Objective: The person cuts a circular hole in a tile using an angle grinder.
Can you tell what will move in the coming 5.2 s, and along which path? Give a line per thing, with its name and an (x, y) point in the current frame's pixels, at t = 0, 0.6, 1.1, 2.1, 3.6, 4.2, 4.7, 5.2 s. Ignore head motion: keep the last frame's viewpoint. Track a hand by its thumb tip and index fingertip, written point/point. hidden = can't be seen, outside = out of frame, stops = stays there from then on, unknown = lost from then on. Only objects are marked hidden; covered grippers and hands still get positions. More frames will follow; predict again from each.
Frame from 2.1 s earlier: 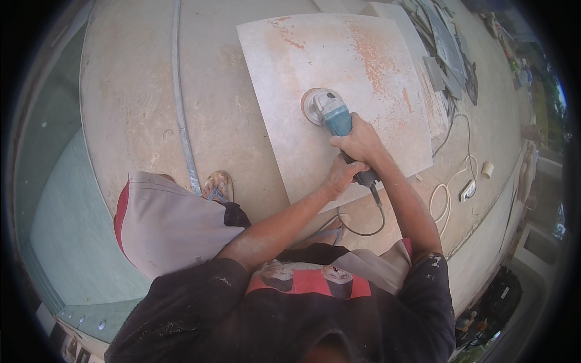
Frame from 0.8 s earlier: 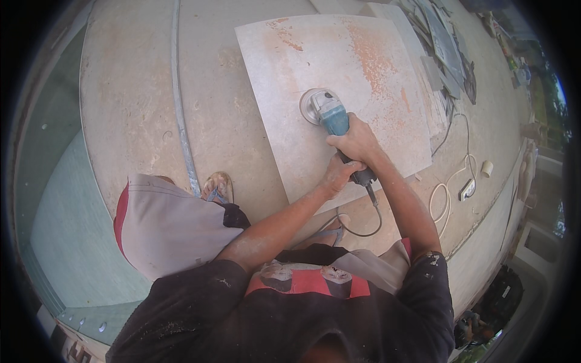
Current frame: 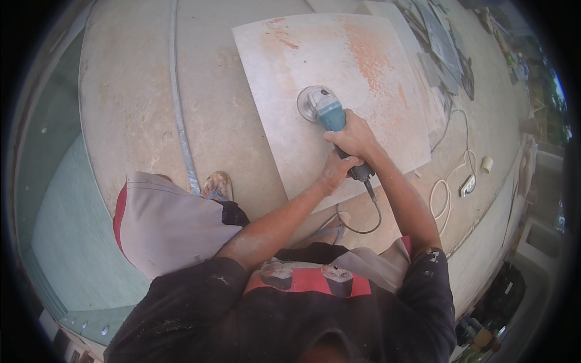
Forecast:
left hand: (361, 160)/(362, 151) (375, 167)/(373, 150) (373, 168)/(373, 154) (368, 170)/(368, 152) (366, 169)/(363, 150) stops
right hand: (329, 136)/(344, 123) (340, 140)/(354, 118) (338, 141)/(351, 119) (336, 141)/(349, 122) (332, 142)/(347, 120) stops

